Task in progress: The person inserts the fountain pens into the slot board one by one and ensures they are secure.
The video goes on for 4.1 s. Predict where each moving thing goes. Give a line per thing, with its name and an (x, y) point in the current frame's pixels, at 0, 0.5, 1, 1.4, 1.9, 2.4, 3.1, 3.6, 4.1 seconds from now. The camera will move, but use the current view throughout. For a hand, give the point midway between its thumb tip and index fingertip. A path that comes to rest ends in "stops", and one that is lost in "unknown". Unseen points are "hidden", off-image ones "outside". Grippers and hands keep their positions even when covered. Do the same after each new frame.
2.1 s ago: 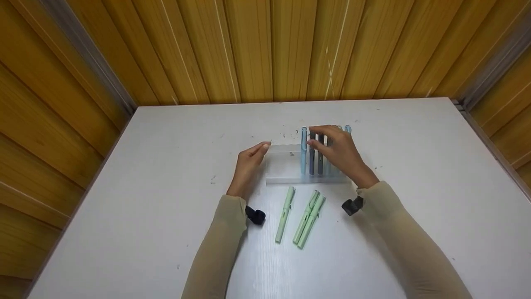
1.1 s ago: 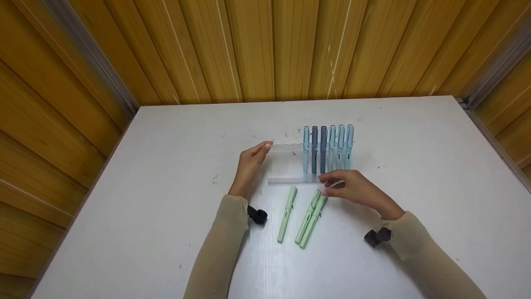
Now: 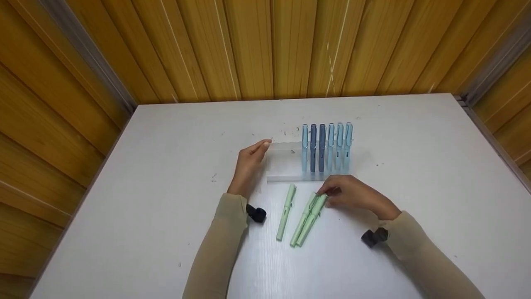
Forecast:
light green fountain pen: (312, 219) (311, 218) (311, 216) (313, 205) (316, 194) (314, 176) (304, 158) (299, 149) (299, 149)
right hand: (327, 204) (328, 201) (328, 198) (329, 185) (328, 169) (325, 153) (313, 134) (308, 128) (306, 129)

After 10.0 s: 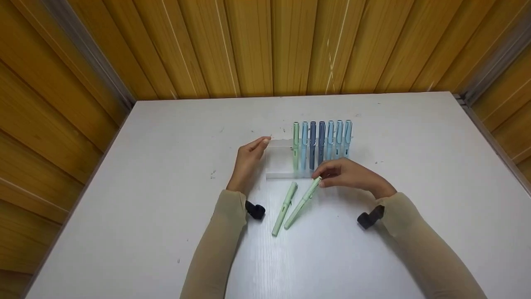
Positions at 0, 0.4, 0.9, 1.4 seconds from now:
light green fountain pen: (303, 203) (303, 193) (301, 170) (295, 151)
right hand: (320, 185) (318, 175) (315, 153) (307, 130)

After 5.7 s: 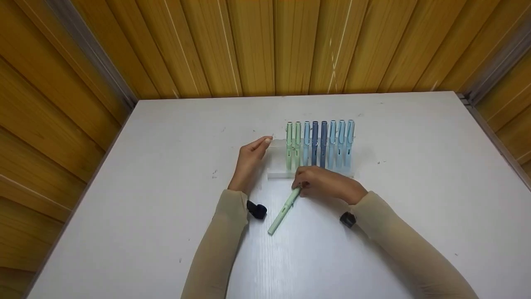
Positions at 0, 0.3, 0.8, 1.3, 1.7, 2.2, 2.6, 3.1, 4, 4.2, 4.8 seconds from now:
light green fountain pen: (284, 211) (284, 210) (283, 205) (284, 198) (287, 191) (292, 178) (290, 163) (285, 151) stops
right hand: (301, 197) (301, 196) (300, 188) (300, 179) (299, 171) (300, 154) (297, 140) (293, 128) (286, 128) stops

